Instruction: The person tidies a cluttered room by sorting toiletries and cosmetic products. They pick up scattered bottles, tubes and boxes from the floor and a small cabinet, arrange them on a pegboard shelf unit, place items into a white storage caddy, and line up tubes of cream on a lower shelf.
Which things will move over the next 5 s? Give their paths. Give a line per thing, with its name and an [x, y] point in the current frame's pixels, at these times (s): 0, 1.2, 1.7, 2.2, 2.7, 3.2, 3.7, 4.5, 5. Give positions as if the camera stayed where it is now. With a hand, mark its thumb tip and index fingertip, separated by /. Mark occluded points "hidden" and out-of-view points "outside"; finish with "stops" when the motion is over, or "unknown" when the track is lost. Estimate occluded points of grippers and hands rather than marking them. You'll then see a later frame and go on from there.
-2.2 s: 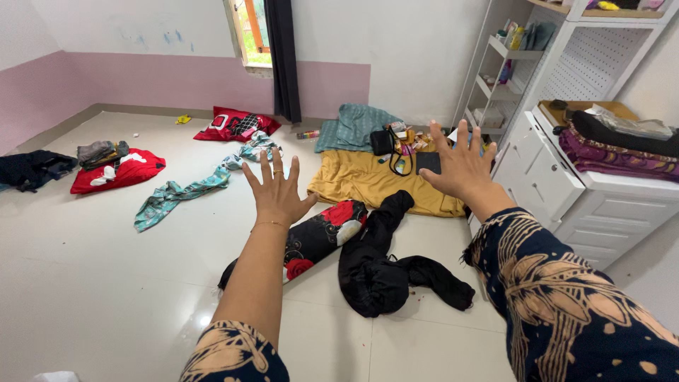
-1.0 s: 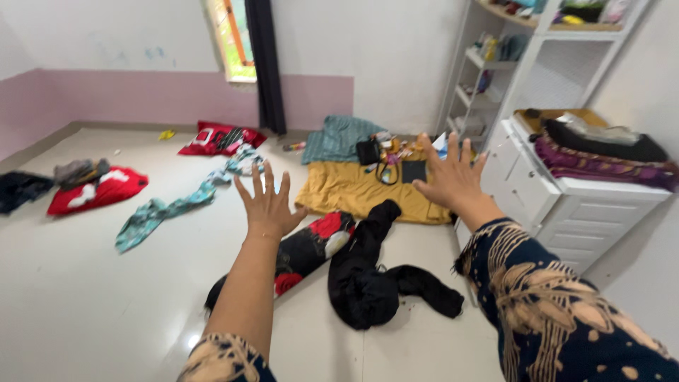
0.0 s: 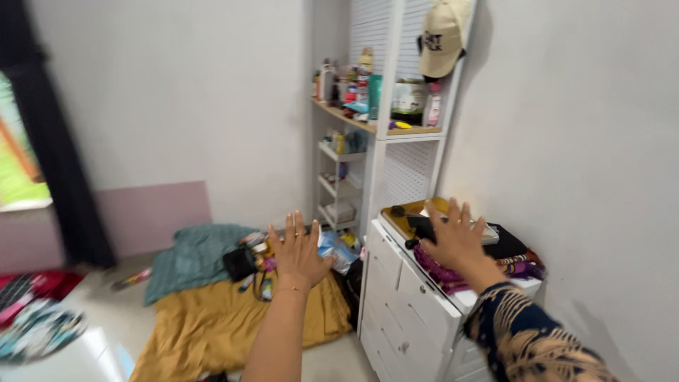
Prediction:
black-handled scissors: hidden [408, 238] [406, 235] [387, 170] [335, 90] [320, 57] [316, 47] [325, 48] [330, 56]
left hand: [332, 260]/[314, 221] [395, 244]/[405, 229] [398, 244]/[402, 228] [382, 174]/[380, 165] [326, 88]/[327, 82] [311, 50]/[315, 48] [310, 39]/[313, 35] [322, 43]/[326, 38] [329, 52]/[330, 52]
right hand: [422, 245]/[430, 202] [422, 229]/[423, 214] [414, 236]/[413, 219] [389, 181]/[390, 180] [338, 99]/[340, 95] [324, 67]/[326, 68] [318, 54]/[319, 53] [328, 50]/[329, 50] [331, 58]/[334, 55]

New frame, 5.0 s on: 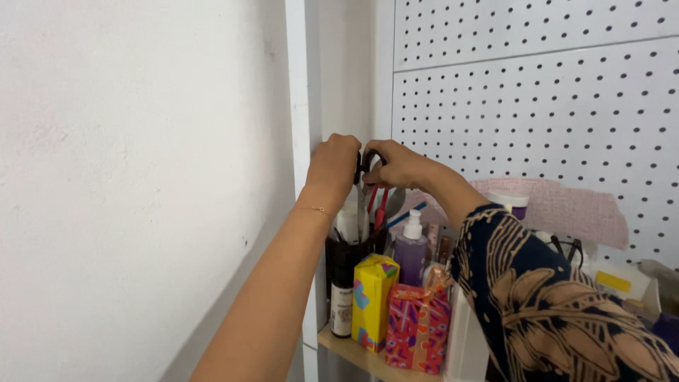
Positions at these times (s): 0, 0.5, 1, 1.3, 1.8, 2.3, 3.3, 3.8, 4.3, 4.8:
black-handled scissors: [363, 176] [358, 218] [363, 217] stops
tall white device with loop handle: [465, 337] [465, 337] [465, 337] [477, 333] [499, 226] [443, 122] [387, 182] [375, 180] [367, 187] [377, 192]
left hand: [346, 161]/[349, 161] [345, 215]/[346, 205] [383, 213]/[385, 197] [430, 328]/[440, 284] [421, 261]/[421, 234] [369, 248]/[347, 198] [356, 214]/[334, 200] [354, 222]/[325, 202] [362, 221]/[329, 196] [365, 220]/[332, 192]
right hand: [366, 181]/[364, 170] [373, 215]/[365, 210] [399, 205]/[423, 186] [451, 280]/[470, 256] [489, 192]/[483, 149] [446, 102]/[431, 69] [388, 177]/[376, 151] [373, 181]/[376, 154] [366, 202]/[363, 177] [395, 146]/[388, 149]

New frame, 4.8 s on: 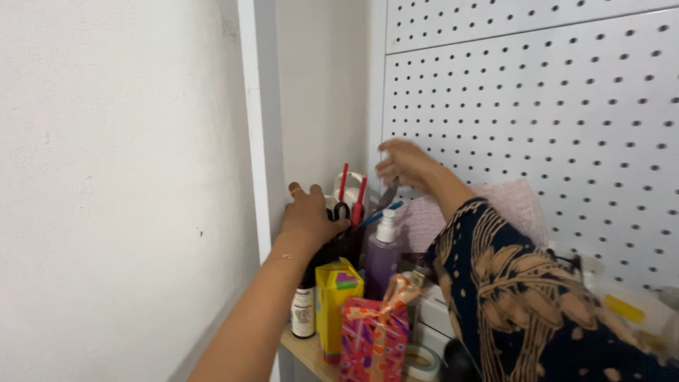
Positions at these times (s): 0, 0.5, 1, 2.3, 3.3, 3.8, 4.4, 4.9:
yellow patterned box: [336, 305] [336, 305] [336, 305] [336, 305] [263, 369] outside outside outside
pink patterned gift box with ribbon: [373, 340] [373, 340] [373, 340] [376, 359] outside outside outside outside
left hand: [347, 228]/[314, 194] [356, 230]/[351, 218] [326, 236]/[341, 227] [355, 265]/[357, 254] [290, 381]/[258, 329] outside outside outside
right hand: [386, 146]/[380, 149] [419, 226]/[404, 223] [449, 290]/[418, 274] [413, 326]/[391, 283] outside/[339, 372] outside outside outside

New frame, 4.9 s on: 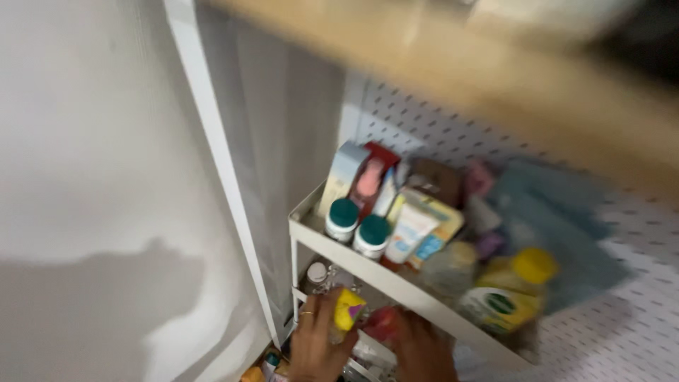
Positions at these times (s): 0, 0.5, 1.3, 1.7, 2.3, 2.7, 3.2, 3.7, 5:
yellow patterned box: [348, 311] [378, 269] [390, 233] [385, 312] hidden hidden hidden hidden hidden
pink patterned gift box with ribbon: [383, 324] [399, 252] [403, 219] hidden hidden hidden hidden hidden hidden
left hand: [354, 333]/[339, 285] [385, 280]/[363, 250] [390, 255]/[373, 218] [317, 308]/[321, 276] unknown
right hand: [391, 335]/[390, 307] [395, 257]/[392, 236] [408, 242]/[408, 206] [350, 334]/[342, 290] unknown

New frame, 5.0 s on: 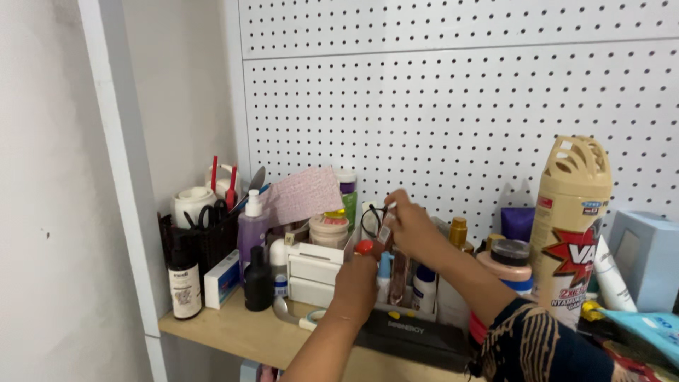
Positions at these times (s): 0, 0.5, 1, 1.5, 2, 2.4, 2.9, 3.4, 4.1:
slim reddish-brown cosmetic box: [387, 231] [386, 239] [372, 282] [369, 280] [379, 280] [387, 279] [387, 279] [387, 279] hidden
black glasses case: [412, 337] [412, 337] [412, 337] [412, 337] [412, 337] [412, 337] [422, 345] [441, 356] hidden
left hand: [369, 277]/[372, 269] [368, 263]/[373, 261] [352, 272]/[355, 276] [351, 266]/[351, 269] [379, 271]/[375, 247] [428, 328]/[434, 314] [414, 307]/[418, 306] [393, 358]/[412, 313] outside
right hand: [388, 215]/[390, 202] [388, 225]/[390, 203] [375, 270]/[373, 254] [373, 263]/[364, 243] [389, 242]/[378, 218] [441, 286]/[442, 285] [444, 378]/[433, 333] outside/[473, 358] unknown

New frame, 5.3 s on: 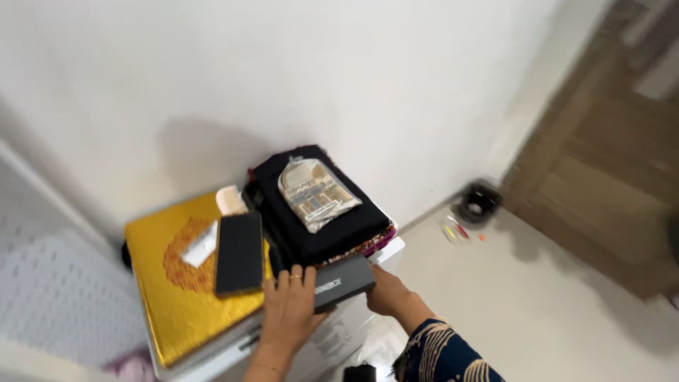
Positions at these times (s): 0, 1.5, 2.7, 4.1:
black glasses case: [335, 283] [342, 269] hidden hidden
white plastic drawer: [355, 308] [361, 275] hidden hidden
left hand: [332, 309]/[311, 268] [367, 299]/[333, 257] unknown
right hand: [370, 285]/[358, 270] [395, 289]/[375, 263] unknown

